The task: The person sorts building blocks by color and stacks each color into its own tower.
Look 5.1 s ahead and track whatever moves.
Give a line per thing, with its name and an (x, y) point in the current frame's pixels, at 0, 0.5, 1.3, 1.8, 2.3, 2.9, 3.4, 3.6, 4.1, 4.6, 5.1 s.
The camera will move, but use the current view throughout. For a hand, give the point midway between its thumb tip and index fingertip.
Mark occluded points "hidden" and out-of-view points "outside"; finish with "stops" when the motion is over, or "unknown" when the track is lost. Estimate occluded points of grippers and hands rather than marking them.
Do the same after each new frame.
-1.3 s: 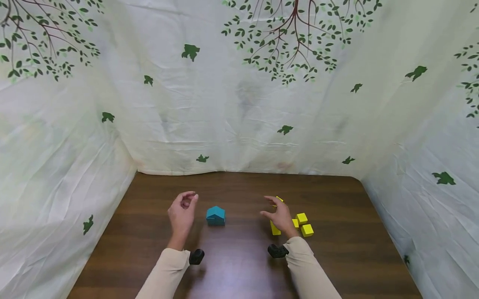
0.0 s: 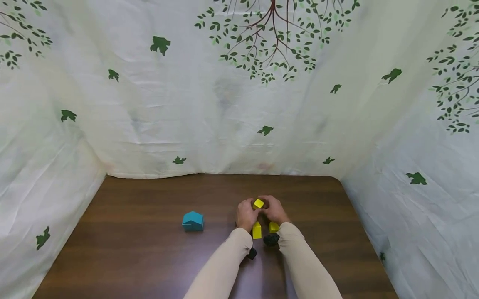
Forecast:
yellow cube: (259, 203) (256, 207) (233, 217) (222, 224) stops
left hand: (250, 204) (249, 208) (226, 217) (213, 225) stops
right hand: (253, 203) (251, 207) (229, 217) (218, 224) (219, 225) (224, 224) (257, 218) (266, 222) (265, 227) stops

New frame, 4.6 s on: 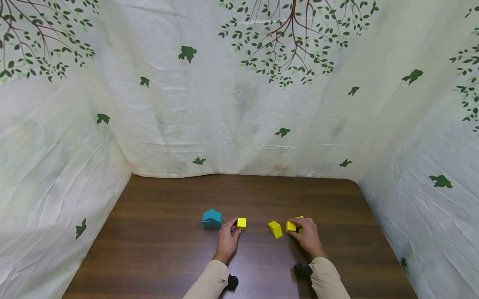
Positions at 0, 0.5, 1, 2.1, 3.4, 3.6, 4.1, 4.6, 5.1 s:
yellow cube: (291, 227) (290, 227) (288, 223) (257, 222) (250, 223) stops
right hand: (282, 226) (282, 226) (281, 222) (249, 221) (242, 223) (242, 223) (242, 223) (256, 215) (283, 214)

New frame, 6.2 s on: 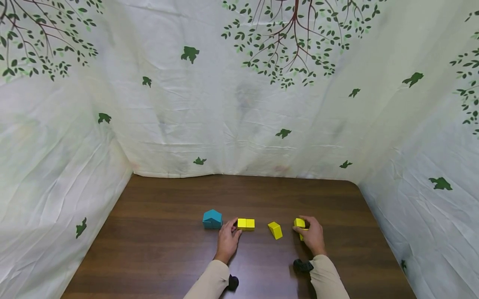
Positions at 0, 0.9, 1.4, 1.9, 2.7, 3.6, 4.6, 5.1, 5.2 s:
yellow cube: (299, 223) (298, 223) (296, 221) (285, 218) (259, 215) (243, 220) stops
right hand: (291, 222) (293, 224) (290, 221) (278, 218) (254, 215) (237, 220) (236, 220) (238, 218) (241, 217)

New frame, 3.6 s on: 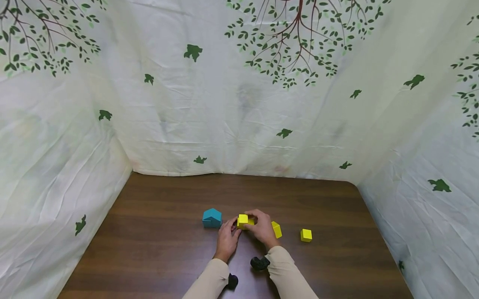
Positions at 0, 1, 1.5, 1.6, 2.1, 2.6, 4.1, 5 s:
yellow cube: (306, 235) (306, 235) (306, 235) (306, 235) (306, 235) (306, 235) (304, 236) (289, 226)
right hand: (237, 219) (236, 219) (239, 217) (241, 216) (269, 214) (296, 229) (298, 235) (283, 225)

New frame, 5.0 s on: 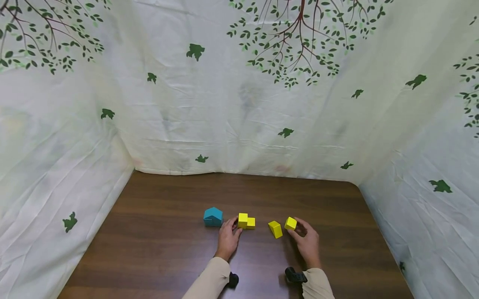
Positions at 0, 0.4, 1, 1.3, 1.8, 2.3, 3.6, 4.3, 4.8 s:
yellow cube: (290, 224) (276, 220) (261, 216) (255, 216) (252, 217) stops
right hand: (284, 223) (270, 219) (254, 215) (249, 215) (246, 218) (245, 218) (267, 223) stops

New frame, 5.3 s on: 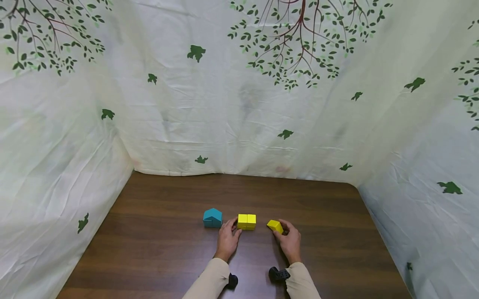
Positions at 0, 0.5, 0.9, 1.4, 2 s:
yellow triangular block: (275, 227) (270, 217) (264, 212) (251, 212) hidden
right hand: (270, 225) (266, 215) (259, 211) (246, 211) unknown

